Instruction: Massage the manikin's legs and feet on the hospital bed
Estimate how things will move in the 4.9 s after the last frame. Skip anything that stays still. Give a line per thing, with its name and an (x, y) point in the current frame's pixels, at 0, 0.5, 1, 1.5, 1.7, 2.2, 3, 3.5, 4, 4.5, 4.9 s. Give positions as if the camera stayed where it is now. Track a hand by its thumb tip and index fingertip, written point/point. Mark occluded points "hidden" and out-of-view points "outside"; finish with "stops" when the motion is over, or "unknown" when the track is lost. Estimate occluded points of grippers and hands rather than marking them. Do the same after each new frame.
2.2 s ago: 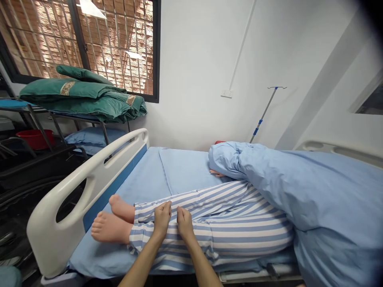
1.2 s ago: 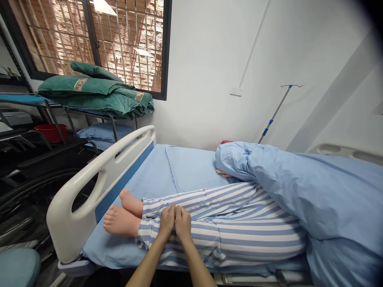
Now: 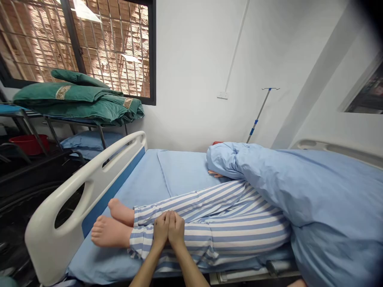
left hand: (170, 213)/(172, 219) (168, 215)/(169, 220) (169, 208)/(171, 218) (173, 212)/(175, 219) (173, 213)/(175, 219) (178, 199)/(177, 211) (179, 211)/(182, 219) (182, 207)/(182, 216) (179, 211)/(182, 217) (187, 205)/(187, 215) (186, 207)/(187, 217)
right hand: (172, 213)/(167, 221) (166, 207)/(164, 218) (176, 209)/(172, 219) (176, 210)/(172, 219) (176, 212)/(172, 221) (180, 209)/(177, 220) (182, 207)/(180, 218) (186, 208)/(180, 217) (182, 210)/(179, 219) (189, 207)/(184, 215) (190, 208)/(188, 217)

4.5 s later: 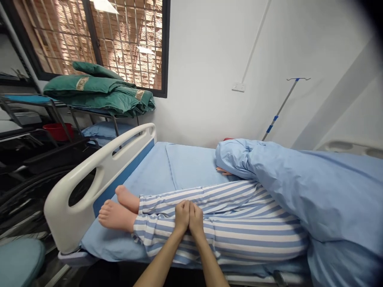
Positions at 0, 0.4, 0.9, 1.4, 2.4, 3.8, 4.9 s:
left hand: (191, 200)/(191, 210) (190, 202)/(191, 212) (191, 202)/(193, 210) (199, 203)/(201, 209) (139, 197)/(151, 207) (200, 210)/(202, 212) (206, 210)/(208, 212)
right hand: (193, 203)/(188, 209) (195, 204)/(191, 212) (195, 203)/(189, 211) (196, 205)/(191, 205) (200, 203)/(197, 204) (206, 209)/(204, 218) (209, 204)/(204, 213)

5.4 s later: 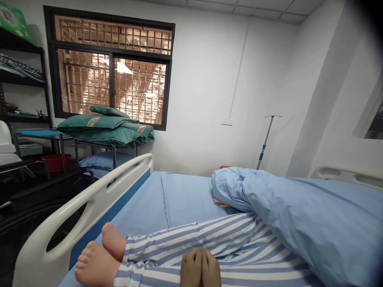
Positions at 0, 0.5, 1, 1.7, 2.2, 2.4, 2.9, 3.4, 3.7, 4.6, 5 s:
left hand: (202, 251)/(203, 258) (210, 242)/(213, 253) (209, 258)/(210, 254) (215, 252)/(216, 252) (215, 242)/(219, 255) (218, 245)/(221, 256) (223, 257)/(224, 265) (222, 245)/(222, 252) (221, 249)/(222, 254) (230, 245)/(232, 258) (227, 257)/(228, 256)
right hand: (201, 249)/(197, 256) (141, 252)/(137, 265) (185, 244)/(181, 256) (210, 243)/(206, 246) (219, 248)/(212, 254) (215, 251)/(209, 255) (230, 244)/(225, 253) (230, 246)/(227, 260) (230, 246)/(227, 260) (233, 249)/(226, 255) (228, 243)/(228, 256)

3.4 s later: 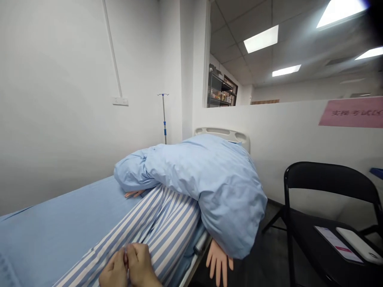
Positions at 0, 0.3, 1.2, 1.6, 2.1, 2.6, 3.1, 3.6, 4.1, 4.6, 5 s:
left hand: (124, 252)/(127, 257) (126, 254)/(130, 256) (130, 245)/(136, 254) (137, 253)/(139, 250) (130, 253)/(138, 256) (134, 235)/(138, 248) (140, 249)/(145, 246) (142, 239)/(151, 239) (143, 230)/(151, 236) (148, 237)/(155, 237) (145, 225)/(152, 231)
right hand: (131, 245)/(129, 263) (130, 246)/(130, 263) (135, 244)/(132, 256) (128, 245)/(132, 256) (134, 245)/(135, 257) (140, 237)/(136, 245) (137, 235)/(143, 245) (145, 235)/(147, 245) (149, 231)/(146, 238) (149, 227)/(153, 237) (152, 230)/(150, 237)

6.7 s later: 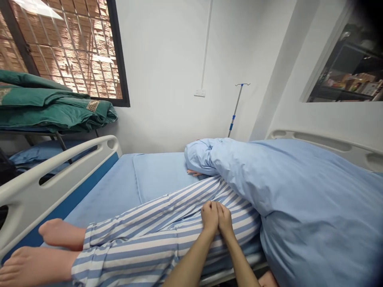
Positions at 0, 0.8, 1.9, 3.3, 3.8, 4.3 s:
left hand: (212, 202)/(215, 210) (213, 207)/(217, 213) (105, 229)/(105, 238) unknown
right hand: (218, 204)/(214, 211) (221, 198)/(224, 209) (218, 208)/(221, 215) unknown

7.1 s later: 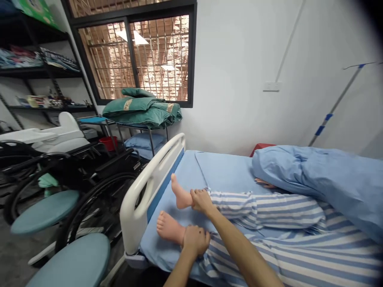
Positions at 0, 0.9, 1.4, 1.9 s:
manikin's right leg in striped pajamas: (247, 209) (252, 200) (317, 143) hidden
right hand: (195, 203)/(193, 196) (204, 189)/(203, 179) (301, 104)/(282, 104) unknown

